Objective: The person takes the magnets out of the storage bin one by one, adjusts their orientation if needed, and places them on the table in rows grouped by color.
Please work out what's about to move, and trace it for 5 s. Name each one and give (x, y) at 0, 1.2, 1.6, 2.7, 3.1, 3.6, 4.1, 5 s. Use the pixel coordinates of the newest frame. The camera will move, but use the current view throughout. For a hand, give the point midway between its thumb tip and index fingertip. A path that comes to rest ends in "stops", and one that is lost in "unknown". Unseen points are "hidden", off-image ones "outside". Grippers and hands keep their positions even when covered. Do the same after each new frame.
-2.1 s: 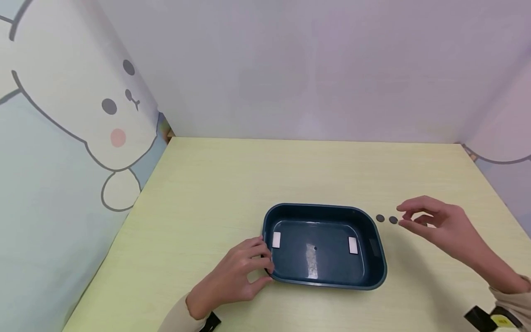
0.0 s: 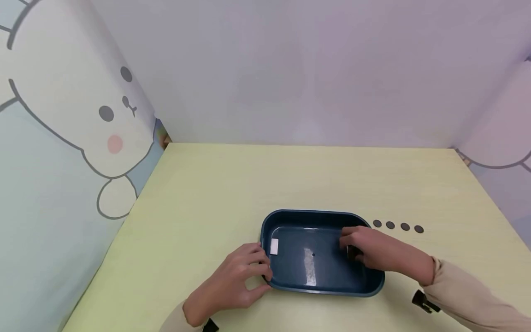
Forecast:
white rectangular magnet: hidden hidden hidden hidden (333, 247) (336, 239) (351, 233) (385, 235)
right hand: (351, 258) (342, 256) (338, 255) (332, 253) (339, 246) (342, 236) (362, 233) (396, 237)

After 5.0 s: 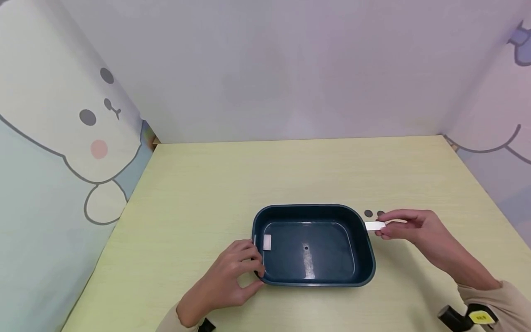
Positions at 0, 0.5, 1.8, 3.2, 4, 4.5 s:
white rectangular magnet: (375, 226) (382, 230) (381, 237) stops
right hand: (386, 227) (394, 232) (390, 238) (389, 242) (389, 241) (392, 235)

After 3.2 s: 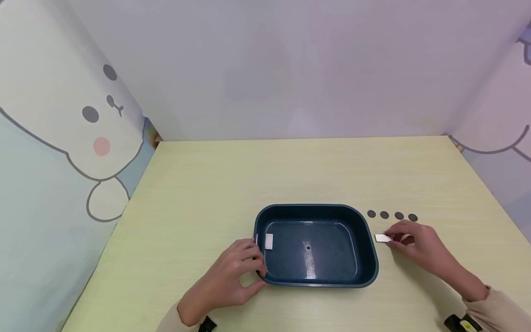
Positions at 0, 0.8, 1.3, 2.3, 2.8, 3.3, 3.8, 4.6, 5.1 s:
right hand: (392, 243) (392, 242) (395, 236) (375, 222) (358, 220) (342, 224) (323, 222) (300, 225) (285, 226)

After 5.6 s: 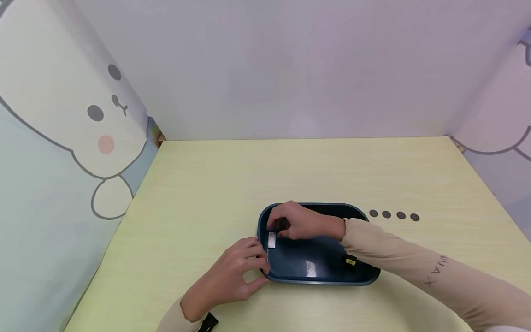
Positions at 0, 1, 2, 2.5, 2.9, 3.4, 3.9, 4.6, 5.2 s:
white rectangular magnet: (272, 240) (274, 242) (275, 237) (276, 235) (282, 230) (297, 225) (313, 227) (331, 229) (345, 230)
right hand: (272, 236) (275, 243) (275, 242) (276, 237) (285, 231) (304, 226) (321, 227) (340, 230) (353, 231)

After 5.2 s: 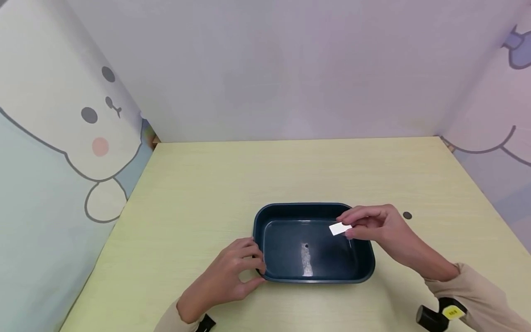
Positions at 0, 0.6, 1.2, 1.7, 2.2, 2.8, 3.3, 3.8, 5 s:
white rectangular magnet: (340, 228) (355, 231) (371, 233) (387, 232) (398, 232) (410, 231) (415, 231) (417, 231) (413, 237)
right hand: (348, 229) (365, 232) (383, 235) (398, 234) (411, 236) (423, 235) (428, 234) (429, 235) (423, 240)

